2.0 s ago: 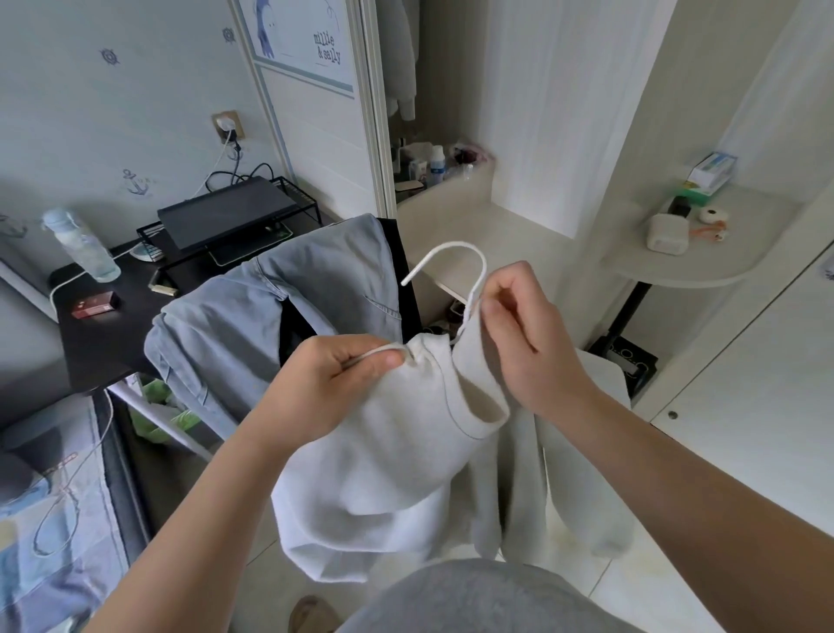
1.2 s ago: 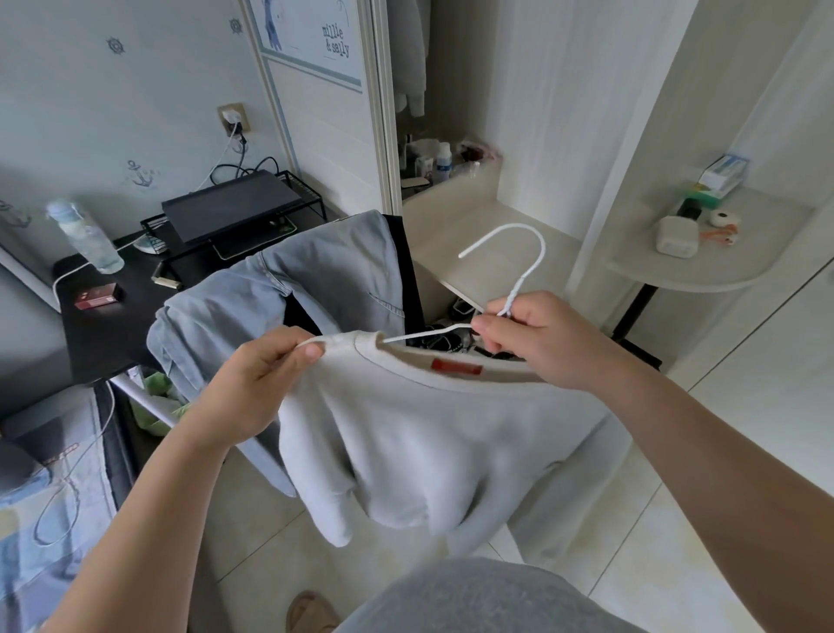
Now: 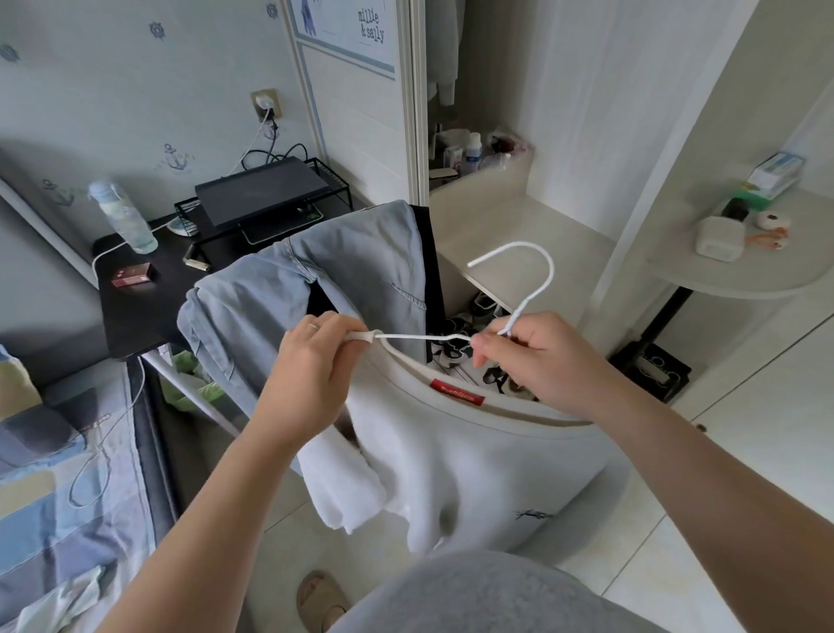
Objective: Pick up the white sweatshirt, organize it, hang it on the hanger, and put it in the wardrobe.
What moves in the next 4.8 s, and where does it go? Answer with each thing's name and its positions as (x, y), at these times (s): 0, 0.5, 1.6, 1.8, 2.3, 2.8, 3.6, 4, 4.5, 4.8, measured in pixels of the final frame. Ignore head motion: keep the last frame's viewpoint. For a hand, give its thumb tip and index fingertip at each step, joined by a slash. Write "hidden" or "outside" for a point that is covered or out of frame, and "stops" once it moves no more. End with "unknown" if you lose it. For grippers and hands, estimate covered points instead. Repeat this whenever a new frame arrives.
white sweatshirt: (450, 463) (418, 437) (459, 436) (488, 447) (573, 445) (553, 350) (494, 78) outside outside outside
white wire hanger: (499, 337) (406, 274) (484, 283) (520, 292) (647, 271) (632, 105) outside outside outside outside
left hand: (359, 336)/(364, 340) (277, 318)/(290, 312) (357, 321)/(368, 319) (394, 328)/(403, 321) (455, 285)/(476, 285) (491, 144)/(507, 134) outside outside outside outside
right hand: (474, 337)/(477, 367) (569, 387)/(565, 383) (571, 355)/(597, 373) (624, 364)/(631, 379) (744, 381)/(741, 397) (694, 233)/(671, 253) outside outside outside outside

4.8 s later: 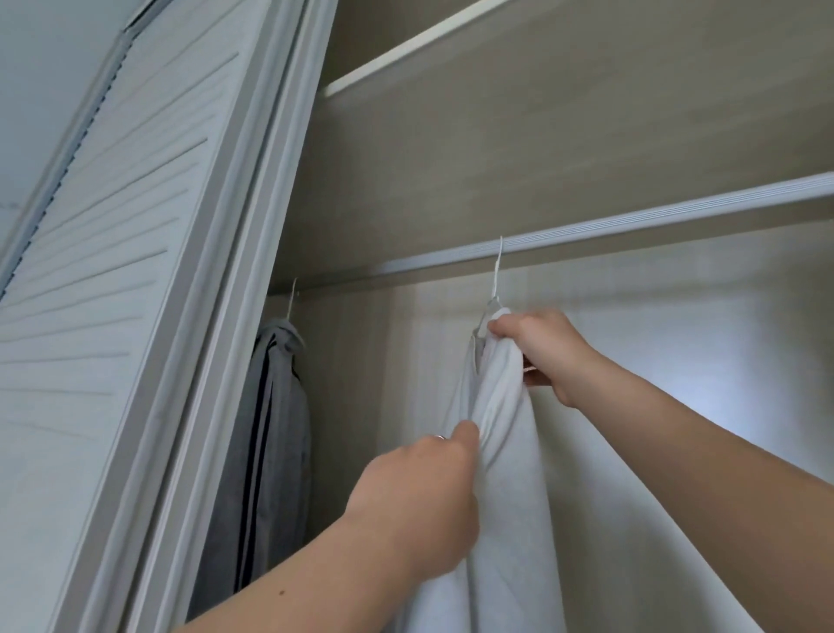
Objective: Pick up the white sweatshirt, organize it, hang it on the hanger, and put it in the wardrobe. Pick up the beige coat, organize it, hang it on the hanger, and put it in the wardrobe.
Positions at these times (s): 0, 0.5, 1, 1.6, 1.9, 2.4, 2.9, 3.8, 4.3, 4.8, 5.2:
white sweatshirt: (498, 516) (425, 530) (330, 523) (270, 606) outside outside hidden hidden hidden hidden hidden
white wire hanger: (494, 299) (430, 311) (336, 321) (317, 326) (317, 326) hidden hidden hidden hidden hidden hidden
left hand: (446, 475)/(454, 465) (368, 491)/(382, 475) (288, 490)/(315, 445) (275, 521)/(305, 459) (271, 599)/(267, 524) unknown
right hand: (488, 329)/(493, 336) (426, 347)/(432, 348) (347, 362)/(336, 361) (309, 377)/(316, 354) (312, 436)/(313, 378) unknown

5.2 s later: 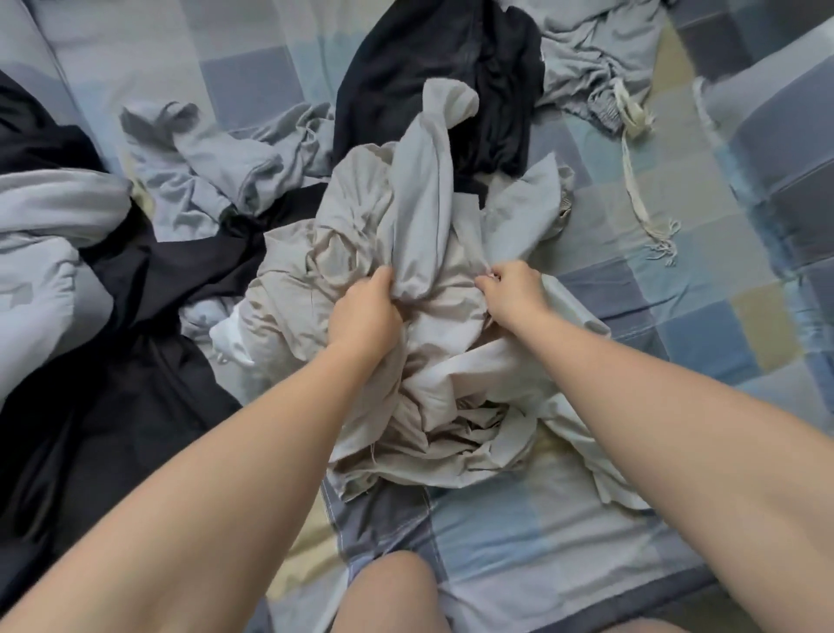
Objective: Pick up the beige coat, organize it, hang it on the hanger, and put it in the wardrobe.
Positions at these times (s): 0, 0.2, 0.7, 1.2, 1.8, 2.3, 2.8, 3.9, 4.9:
beige zip-up coat: (417, 313) (427, 321) outside hidden hidden hidden hidden hidden hidden
left hand: (381, 300)/(388, 286) (371, 380)/(378, 379) outside unknown
right hand: (480, 276)/(487, 294) (502, 327)/(518, 360) unknown

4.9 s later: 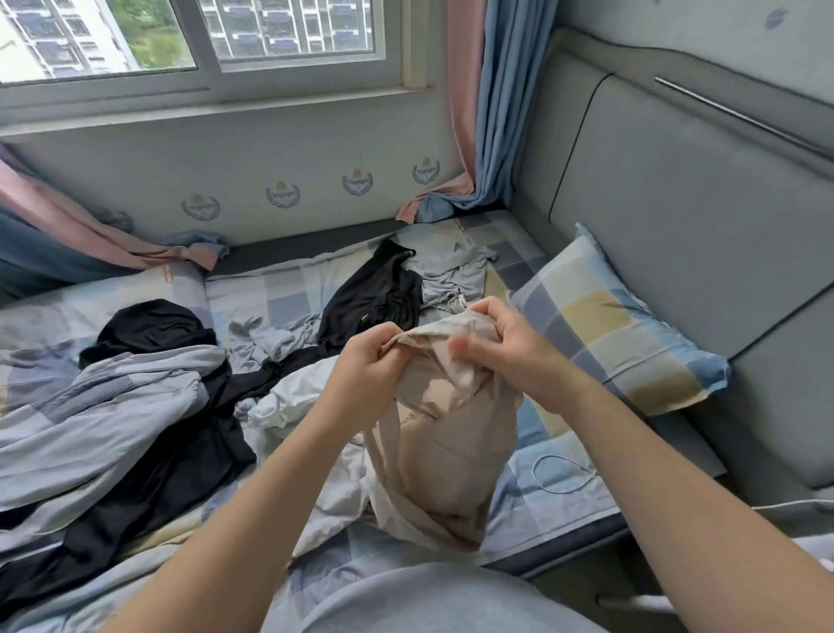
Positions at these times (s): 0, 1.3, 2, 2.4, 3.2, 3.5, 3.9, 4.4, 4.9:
beige zip-up coat: (440, 437) (411, 439) (440, 441) (391, 409) (378, 459) (374, 458) (396, 445) (461, 426) (385, 478)
left hand: (409, 342)/(403, 364) (320, 315)/(342, 327) (388, 372)/(361, 351) (474, 420)/(437, 395) (359, 302)/(368, 318) (358, 297)/(370, 307) (357, 348)/(314, 330) (458, 426)/(440, 421) (365, 340)/(378, 358)
right hand: (443, 342)/(459, 331) (484, 385)/(483, 390) (475, 343)/(477, 353) (439, 303)/(442, 312) (392, 414)/(391, 378) (400, 440)/(386, 440) (449, 368)/(458, 392) (446, 267)/(440, 292) (415, 409)/(420, 378)

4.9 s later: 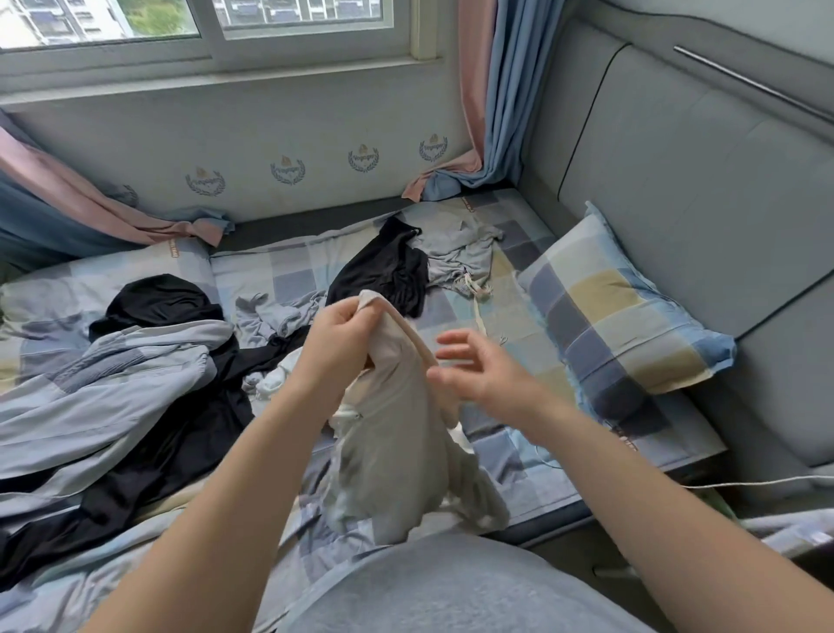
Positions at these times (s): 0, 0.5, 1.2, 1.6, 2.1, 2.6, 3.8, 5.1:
beige zip-up coat: (397, 437) (403, 431) (435, 405) (365, 410) (397, 417) (409, 419) (388, 583) hidden
left hand: (378, 304)/(391, 322) (364, 339)/(363, 354) (386, 399)/(390, 396) (324, 326)/(318, 332) (367, 330)/(351, 341) (338, 359)/(362, 363) (341, 532)/(332, 532) unknown
right hand: (427, 372)/(431, 344) (451, 341)/(448, 353) (458, 340)/(442, 337) (442, 446)/(442, 466) (420, 359)/(427, 355) (506, 358)/(502, 353) outside unknown

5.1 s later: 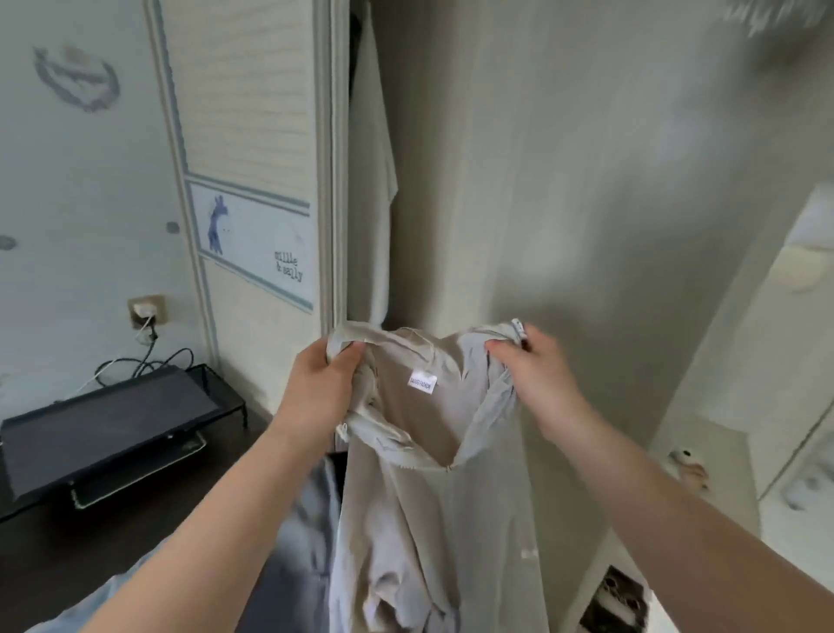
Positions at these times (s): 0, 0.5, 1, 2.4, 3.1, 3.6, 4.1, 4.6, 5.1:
beige zip-up coat: (430, 483) (502, 209) (546, 119) (468, 195) (354, 487) outside outside outside outside
white wire hanger: hidden hidden hidden outside (671, 405) outside outside outside outside
left hand: (357, 344)/(374, 354) (493, 37)/(500, 47) outside outside (324, 232)/(341, 253) (293, 561)/(291, 580) outside outside outside
right hand: (490, 345)/(487, 348) (594, 64)/(592, 71) outside outside (631, 336)/(604, 338) outside outside outside outside

